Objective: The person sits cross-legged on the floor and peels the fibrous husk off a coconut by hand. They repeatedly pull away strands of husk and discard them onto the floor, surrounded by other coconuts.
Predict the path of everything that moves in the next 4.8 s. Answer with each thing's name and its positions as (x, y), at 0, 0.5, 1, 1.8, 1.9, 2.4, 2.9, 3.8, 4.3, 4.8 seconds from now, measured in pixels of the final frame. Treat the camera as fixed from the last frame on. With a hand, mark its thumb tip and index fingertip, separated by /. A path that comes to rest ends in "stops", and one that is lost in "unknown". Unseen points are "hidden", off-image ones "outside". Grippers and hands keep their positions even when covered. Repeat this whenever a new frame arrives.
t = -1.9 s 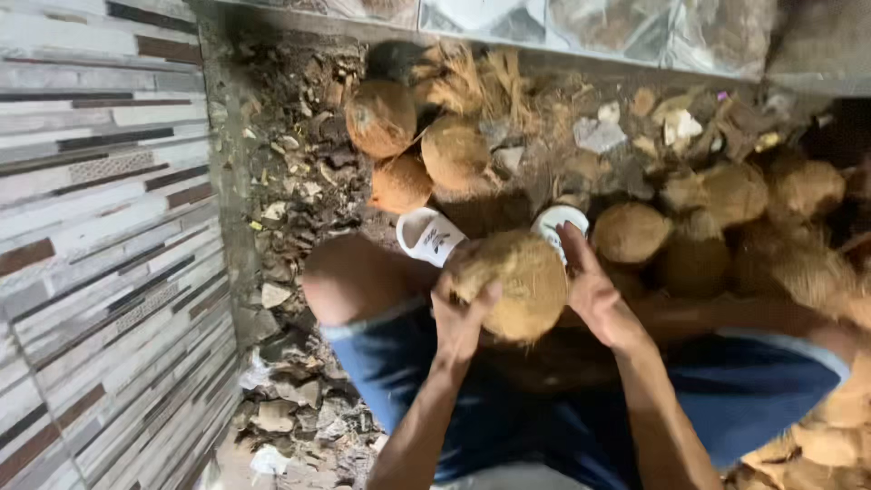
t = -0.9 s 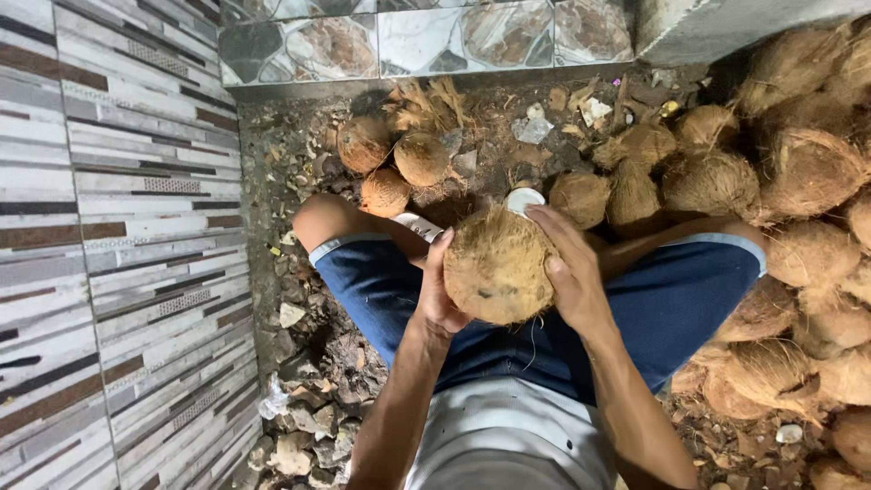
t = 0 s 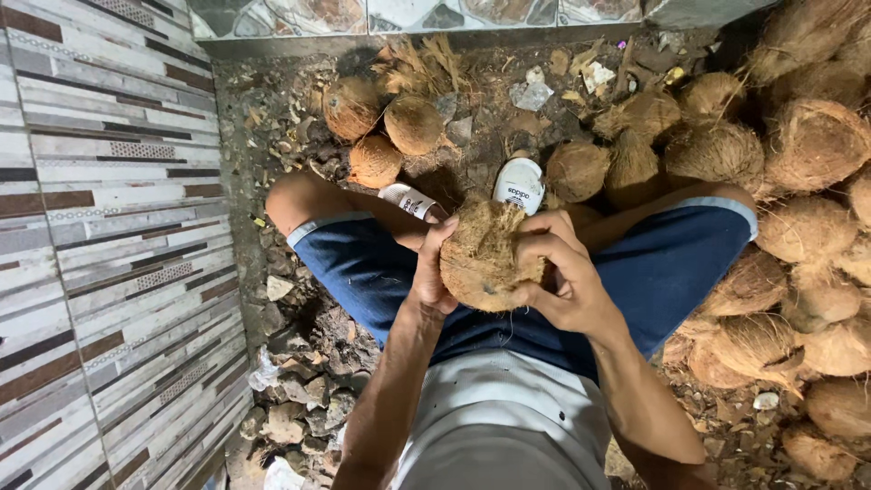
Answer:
fibrous brown coconut: (489, 257) (484, 257) (484, 250) (491, 235) (496, 235) (489, 232) (485, 233) (497, 242) (501, 243) (490, 244)
left hand: (463, 215)/(477, 212) (460, 218)/(474, 211) (457, 210)/(477, 201) (456, 197)/(472, 197) (464, 212)/(461, 209) (471, 209)/(459, 198) (466, 210)/(457, 186) (472, 221)/(472, 201) (483, 230)/(483, 209) (464, 223)/(476, 210)
right hand: (513, 297)/(518, 270) (504, 289)/(509, 275) (510, 250)/(510, 244) (555, 219)/(533, 228) (551, 220)/(527, 227) (543, 229)/(515, 244) (523, 237)/(503, 227) (578, 238)/(539, 244) (590, 229)/(555, 250) (551, 242)/(514, 236)

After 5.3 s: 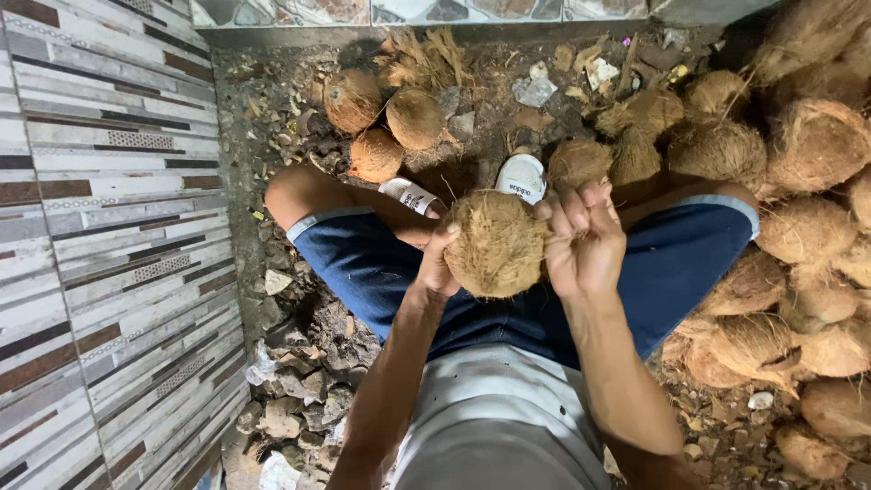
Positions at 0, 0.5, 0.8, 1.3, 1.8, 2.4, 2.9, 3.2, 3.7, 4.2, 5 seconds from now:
fibrous brown coconut: (494, 244) (494, 246) (494, 247) (493, 247) (486, 239) (469, 234) (461, 230) (444, 230) (455, 227) (465, 224) outside
long strip of coconut husk: (578, 201) (567, 185) (594, 176) (590, 156) (607, 145) (663, 182) (710, 177) (543, 155) (525, 173) (508, 159) (429, 46)
left hand: (467, 226)/(484, 207) (464, 233)/(473, 211) (459, 232)/(471, 215) (449, 222)/(474, 217) (460, 261)/(460, 204) (417, 257)/(435, 224) (384, 255)/(414, 232) (409, 240)/(446, 218) (392, 225)/(438, 207) (403, 202)/(444, 191) unknown
right hand: (602, 191)/(592, 211) (579, 209)/(565, 235) (599, 192)/(585, 204) (601, 174)/(573, 192) (612, 179)/(568, 191) (637, 207)/(600, 206) (673, 198)/(648, 182) (546, 164)/(527, 165) (544, 192)/(525, 172) (500, 164)/(519, 180) (411, 66)/(453, 39)

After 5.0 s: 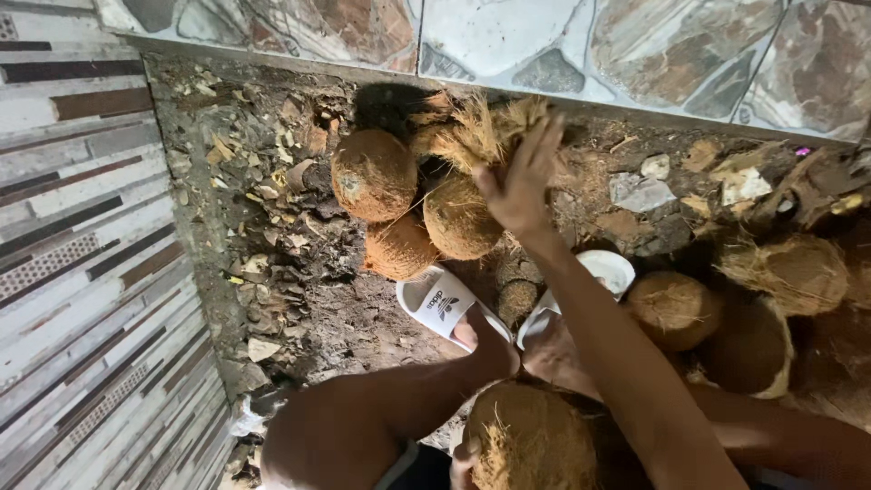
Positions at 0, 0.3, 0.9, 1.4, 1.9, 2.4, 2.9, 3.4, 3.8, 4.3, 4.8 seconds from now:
fibrous brown coconut: (533, 429) (545, 360) (537, 457) outside outside outside outside outside outside outside outside
right hand: (474, 165)/(546, 120) (473, 175)/(530, 132) (630, 309)/(627, 250) outside outside outside outside outside outside outside outside

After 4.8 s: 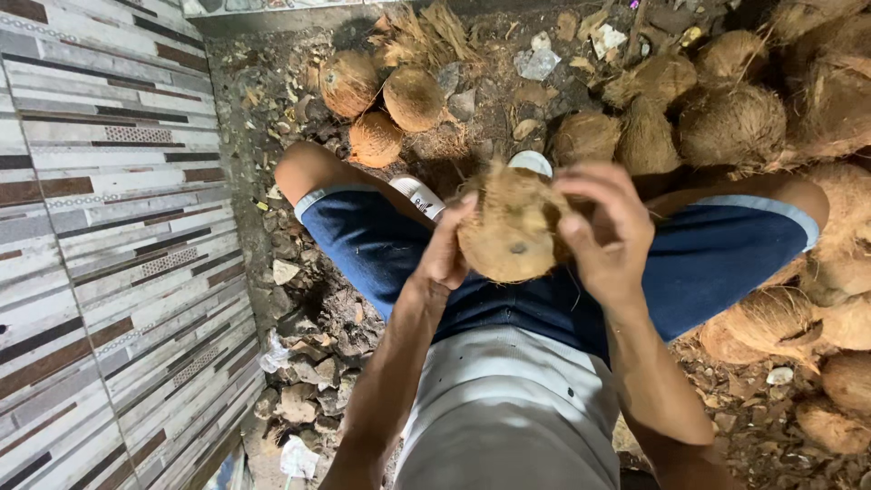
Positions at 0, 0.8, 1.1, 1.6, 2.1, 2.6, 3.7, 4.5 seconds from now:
fibrous brown coconut: (512, 227) (495, 229) (492, 227) (488, 230) (482, 228) (491, 226) (479, 223) (490, 240)
tuft of coconut husk fibers: hidden hidden hidden hidden hidden hidden (503, 239) (640, 133)
left hand: (483, 194)/(496, 198) (471, 200)/(467, 192) (469, 201)/(471, 193) (464, 202)/(465, 190) (459, 196)/(462, 188) (453, 205)/(475, 199) (447, 191)/(469, 182) (447, 219)/(464, 208)
right hand: (564, 216)/(558, 188) (531, 226)/(525, 224) (513, 231)/(508, 221) (521, 233)/(513, 232) (503, 222)/(497, 206) (536, 201)/(521, 215) (501, 237)/(497, 216) (663, 140)/(637, 150)

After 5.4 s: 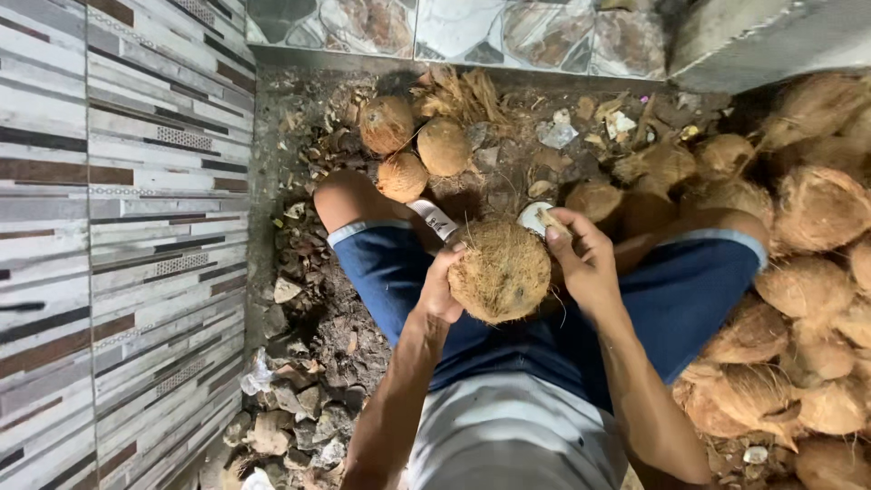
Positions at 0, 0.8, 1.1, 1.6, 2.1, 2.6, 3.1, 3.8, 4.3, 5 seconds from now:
fibrous brown coconut: (499, 271) (474, 186) (448, 117) (469, 200) (488, 218) (540, 225) (543, 276) (519, 278) (516, 278) (523, 273)
tuft of coconut husk fibers: (551, 222) (515, 121) (476, 86) (473, 90) hidden hidden hidden hidden hidden hidden
left hand: (463, 249)/(475, 233) (453, 174)/(446, 188) (429, 94)/(475, 105) (445, 191)/(447, 192) (449, 196)/(470, 201) (492, 225)/(472, 191) (497, 233)/(517, 250) (483, 251)/(492, 248) (489, 262)/(501, 252) (502, 245)/(501, 242)
right hand: (552, 235)/(547, 220) (508, 138)/(506, 133) (461, 107)/(504, 78) (440, 107)/(465, 97) (556, 173)/(532, 172) (514, 282)/(593, 196) (554, 351)/(580, 228) (558, 305)/(556, 273) (568, 287)/(556, 280) (566, 279)/(551, 278)

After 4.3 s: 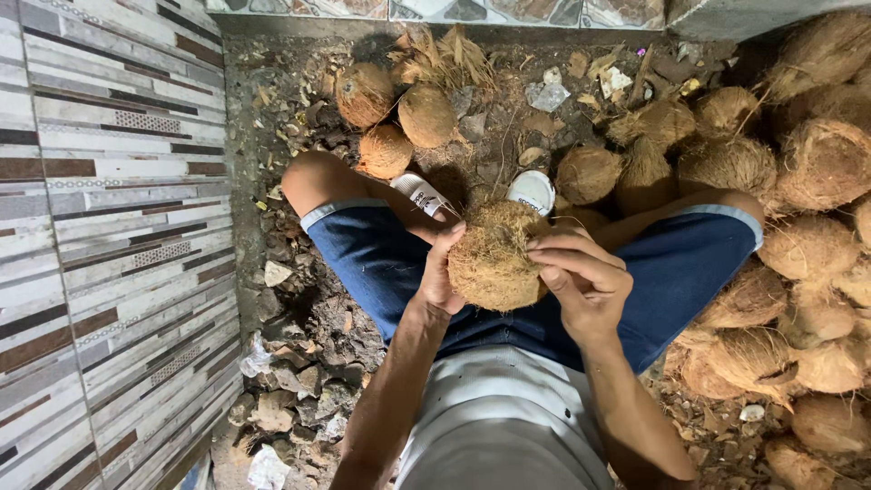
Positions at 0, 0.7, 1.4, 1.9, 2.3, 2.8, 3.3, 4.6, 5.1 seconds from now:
fibrous brown coconut: (498, 257) (503, 252) (499, 243) (507, 245) (501, 242) (501, 249) (485, 242) hidden hidden
tuft of coconut husk fibers: hidden hidden hidden (552, 252) (551, 248) (588, 218) (537, 228) (482, 82) (452, 54)
left hand: (472, 240)/(486, 227) (481, 223)/(485, 217) (486, 223)/(468, 204) (486, 222)/(486, 198) (472, 225)/(466, 201) (466, 232)/(464, 210) (454, 223)/(464, 206) unknown
right hand: (547, 269)/(535, 261) (543, 262)/(529, 260) (537, 275)/(517, 249) (596, 223)/(574, 236) (558, 263)/(536, 236) (605, 204)/(607, 197) (539, 228)/(524, 208) (481, 81)/(483, 76) (406, 64)/(457, 51)

